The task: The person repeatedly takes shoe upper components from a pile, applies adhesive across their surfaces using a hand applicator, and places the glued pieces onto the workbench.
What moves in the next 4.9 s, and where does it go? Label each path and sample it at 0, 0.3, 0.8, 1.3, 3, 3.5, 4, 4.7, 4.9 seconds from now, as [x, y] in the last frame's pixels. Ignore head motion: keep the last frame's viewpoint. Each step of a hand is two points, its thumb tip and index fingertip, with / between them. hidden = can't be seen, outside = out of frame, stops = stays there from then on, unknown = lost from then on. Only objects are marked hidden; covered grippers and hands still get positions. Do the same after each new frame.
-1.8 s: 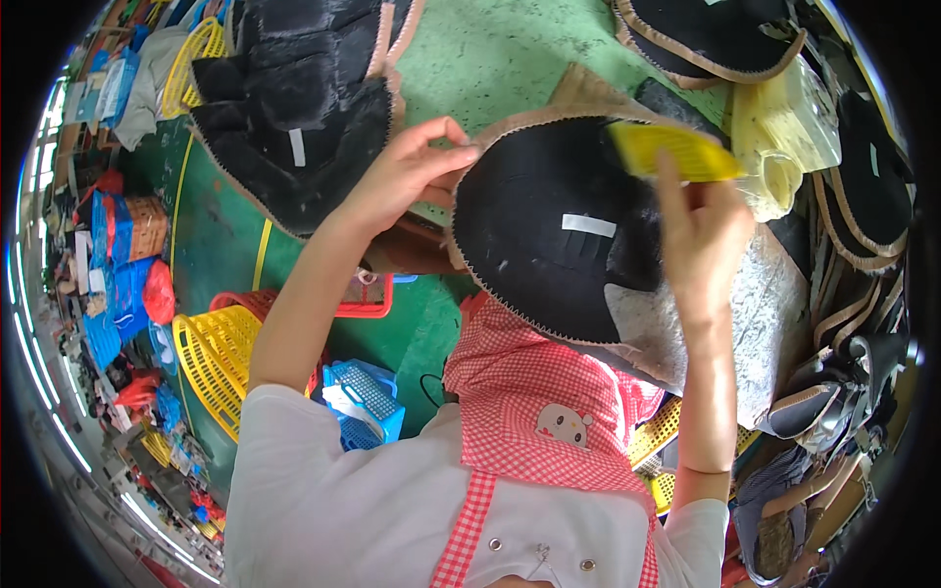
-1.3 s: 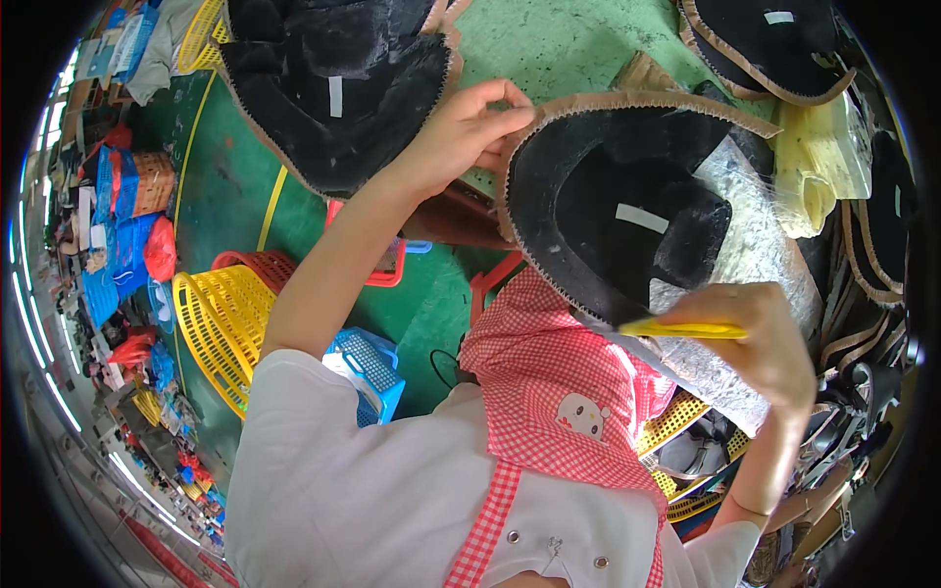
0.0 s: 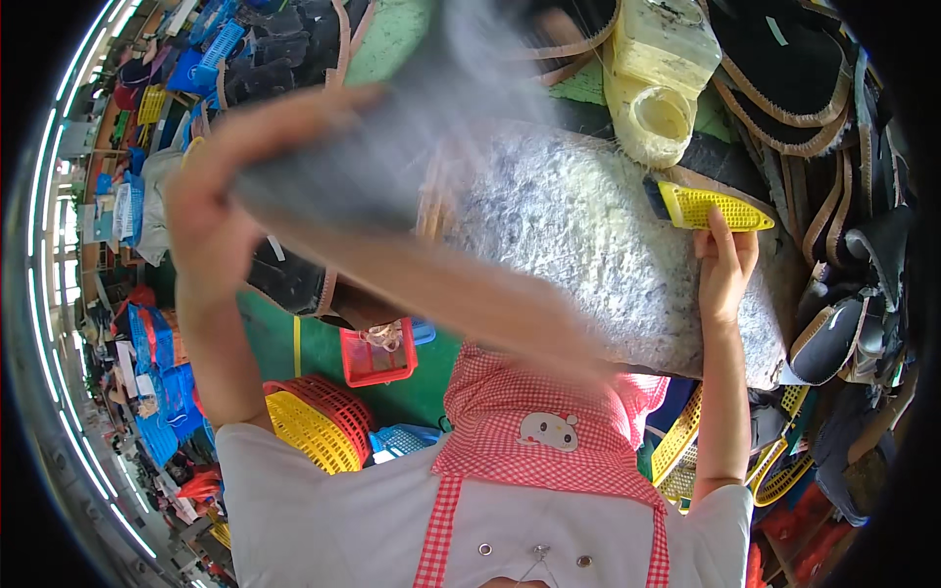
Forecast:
yellow glue brush: [709, 209] [661, 206] [637, 250] [690, 206] [686, 99] [716, 107] [657, 199] [647, 281] [619, 269]
black shoe upper with tan trim: [404, 184] [477, 231] [455, 222] [356, 50] stops
black shoe upper with tan trim: [566, 22] [566, 22] [566, 22] [566, 22] [404, 7] [469, 236] [477, 237] stops
left hand: [350, 190]/[374, 129] [433, 313]/[495, 278] [415, 267]/[447, 232] outside outside [569, 201]/[565, 189] [527, 311]/[557, 271] [517, 280]/[535, 270] [517, 273]/[512, 262]
right hand: [719, 208]/[718, 211] [669, 199]/[663, 193] [648, 259]/[645, 258] [687, 201]/[686, 197] [680, 19]/[678, 49] [739, 108]/[733, 111] [660, 205]/[664, 192] [630, 263]/[620, 242] [622, 278]/[610, 260]

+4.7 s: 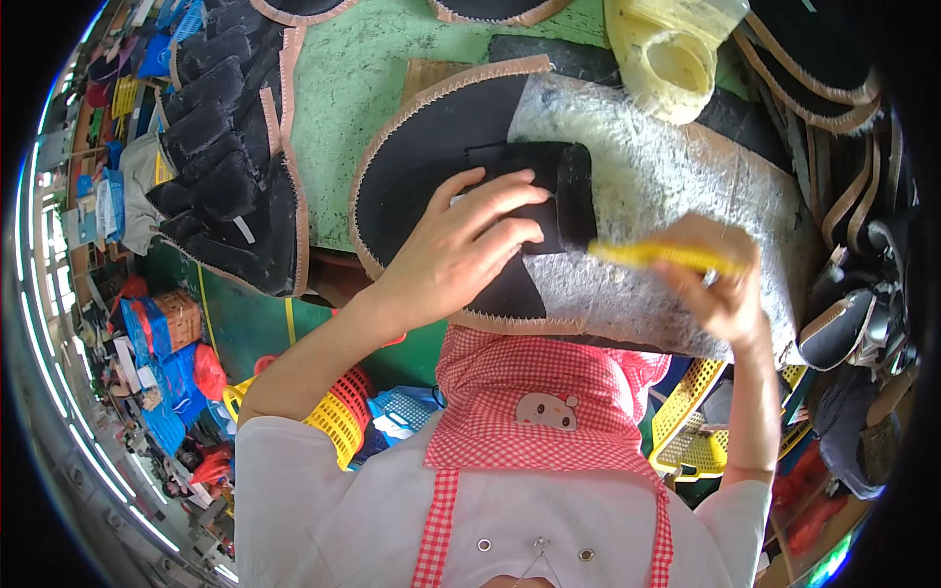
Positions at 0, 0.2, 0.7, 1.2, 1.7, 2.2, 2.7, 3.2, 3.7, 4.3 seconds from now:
yellow glue brush: [659, 256] [626, 239] [700, 180] [586, 106] [466, 274] [455, 263] [604, 277] [742, 136] [739, 160] [710, 217]
black shoe upper with tan trim: [463, 198] [461, 196] [467, 203] [481, 205] [479, 209] [475, 210] [475, 213] [464, 217] [472, 193] [461, 162]
left hand: [507, 250]/[528, 239] [507, 242]/[500, 232] [475, 220]/[470, 213] [357, 203]/[375, 205] [361, 203]/[381, 209] [357, 204]/[377, 208] [352, 198]/[365, 182] [418, 155]/[434, 107] [422, 296]/[492, 231] [388, 192]/[397, 146]
right hand: [641, 236]/[630, 211] [631, 253]/[618, 231] [688, 175]/[674, 148] [615, 99]/[626, 122] [503, 258]/[452, 255] [452, 253]/[417, 241] [615, 267]/[588, 250] [751, 129]/[749, 137] [747, 165]/[742, 164] [706, 226]/[704, 234]

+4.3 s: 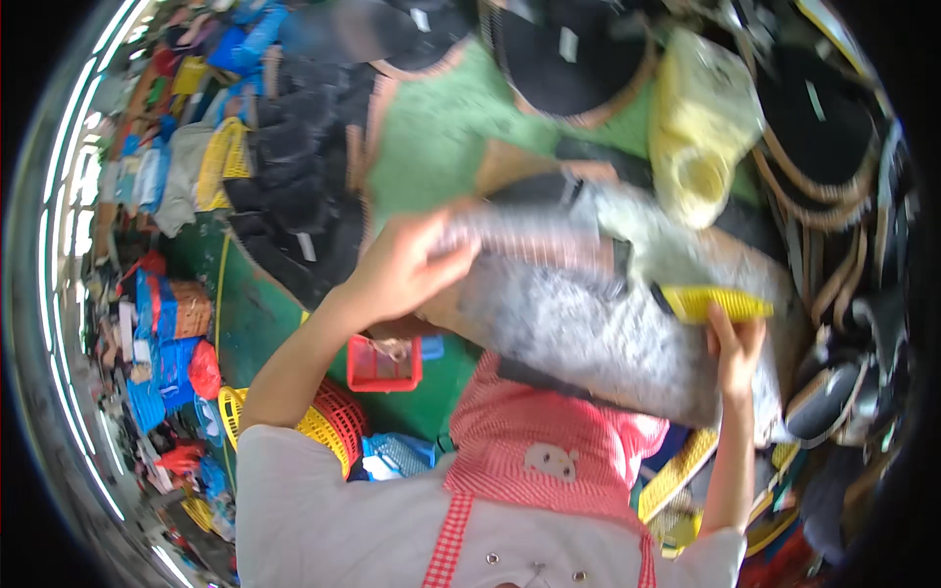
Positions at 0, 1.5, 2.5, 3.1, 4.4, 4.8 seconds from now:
yellow glue brush: [712, 303] [759, 270] [680, 249] [651, 354] [585, 369] [618, 377]
black shoe upper with tan trim: [522, 235] [416, 54] stops
black shoe upper with tan trim: [568, 51] [525, 304] [526, 294] [525, 293] [538, 300] [536, 300]
left hand: [457, 247]/[472, 210] [599, 285]/[629, 262] [549, 329]/[584, 309] [547, 322]/[553, 294] [432, 268]/[438, 271] [430, 266]/[430, 256]
right hand: [707, 310]/[705, 317] [764, 274]/[759, 268] [672, 272]/[678, 263] [656, 334]/[641, 321] [573, 376]/[543, 361] [629, 368]/[607, 353]

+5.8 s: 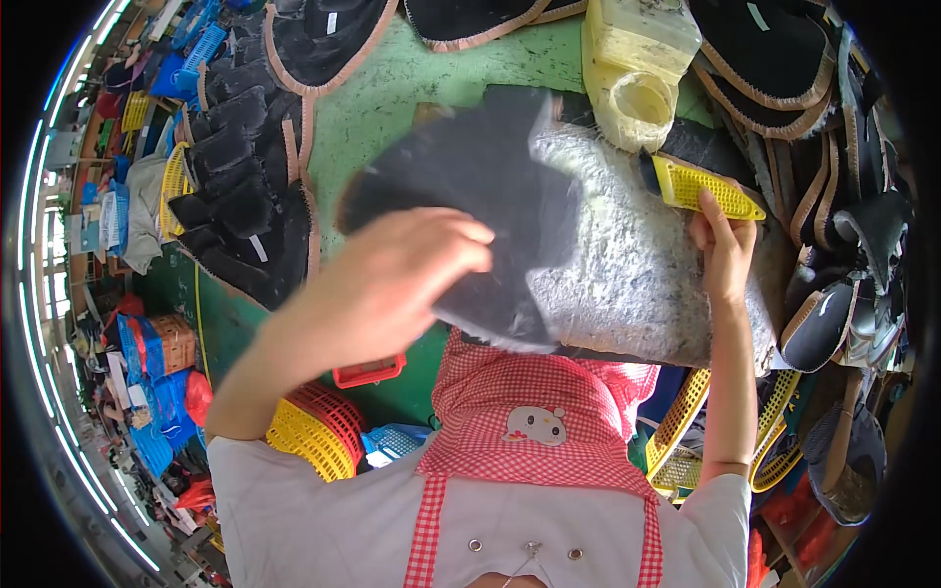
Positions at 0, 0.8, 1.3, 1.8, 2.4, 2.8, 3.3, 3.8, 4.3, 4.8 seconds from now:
yellow glue brush: [701, 188] [659, 251] [694, 114] [732, 174] [652, 189] [644, 150] [639, 274] [706, 127] [639, 146] [475, 191]
black shoe upper with tan trim: [468, 213] [326, 45] [313, 44] stops
black shoe upper with tan trim: [470, 15] [470, 15] outside [150, 60] [484, 236] [484, 231] [480, 233] [498, 226] [482, 234] [489, 244]
left hand: [422, 293]/[482, 254] [276, 59]/[259, 42] outside outside [519, 298]/[549, 251] [515, 276]/[550, 244] [513, 276]/[540, 243] [475, 239]/[487, 228] [367, 229]/[372, 219] [390, 239]/[398, 238]
right hand: [707, 194]/[702, 194] [657, 252]/[660, 251] [696, 117]/[695, 108] [735, 179]/[736, 176] [645, 202]/[652, 181] [638, 159]/[652, 160] [642, 257]/[632, 245] [667, 142]/[666, 144] [648, 159]/[636, 157] [488, 184]/[487, 167]

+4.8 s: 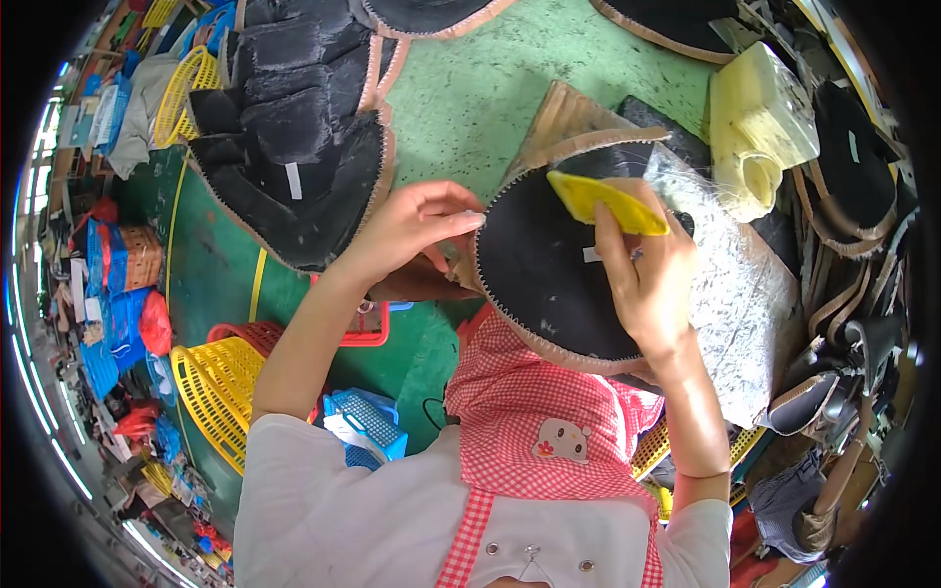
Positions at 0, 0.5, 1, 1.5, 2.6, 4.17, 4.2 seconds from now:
yellow glue brush: [607, 203] [684, 335] [638, 160] [798, 213] [776, 210] [727, 266] [723, 258]
black shoe upper with tan trim: [581, 254] [597, 256] [589, 245] [566, 237] [530, 161] [570, 222] [568, 222]
left hand: [480, 217]/[479, 216] [485, 218]/[483, 218] [475, 223]/[470, 214] [585, 162]/[582, 114] [516, 78]/[526, 67] [528, 323]/[614, 304] [529, 324]/[612, 305]
right hand: [625, 202]/[628, 184] [666, 324]/[636, 305] [650, 183]/[660, 171] [792, 207]/[784, 208] [774, 216]/[769, 206] [747, 257]/[743, 250] [737, 257]/[735, 247]

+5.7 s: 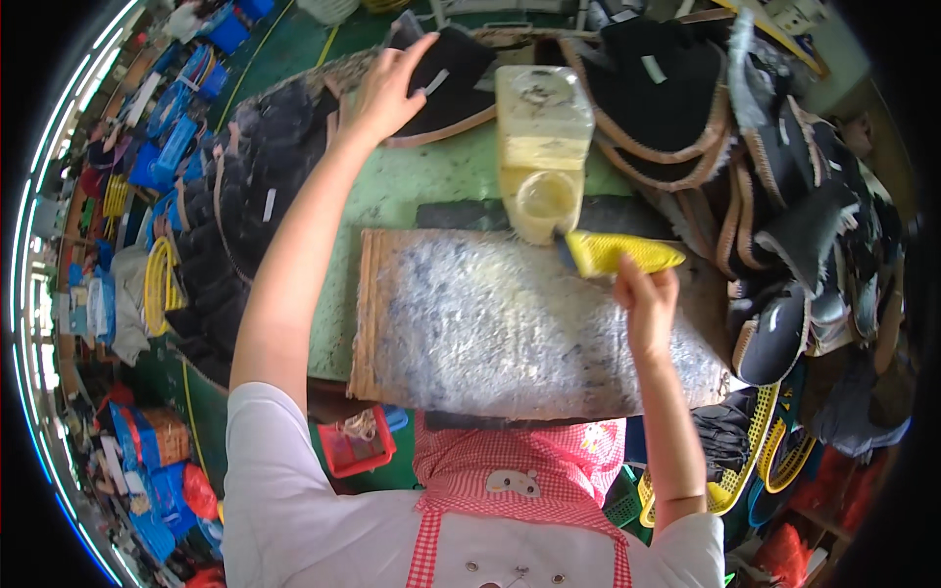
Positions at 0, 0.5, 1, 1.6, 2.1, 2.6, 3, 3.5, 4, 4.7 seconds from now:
yellow glue brush: [619, 253] [603, 261] [623, 239] [547, 298] [544, 259] [478, 368] [603, 178] [374, 319] [430, 376] [609, 194]
black shoe upper with tan trim: [437, 85] [425, 93] [171, 387] [414, 333] [416, 335] [411, 337] [419, 335] [422, 343] [429, 333] [408, 335]
left hand: [417, 88]/[430, 36] [391, 53]/[387, 36] [216, 227]/[237, 204] [437, 379]/[455, 342] [437, 378]/[457, 342] [397, 350]/[403, 337] [331, 325]/[334, 316] [334, 334]/[338, 336] [333, 334]/[337, 335] [368, 297]/[361, 269]
right hand: [626, 249]/[627, 263] [609, 263]/[605, 263] [631, 240]/[631, 253] [558, 289]/[559, 282] [540, 281]/[551, 267] [489, 369]/[459, 350] [587, 191]/[594, 196] [384, 306]/[373, 295] [431, 378]/[401, 376] [603, 195]/[605, 208]

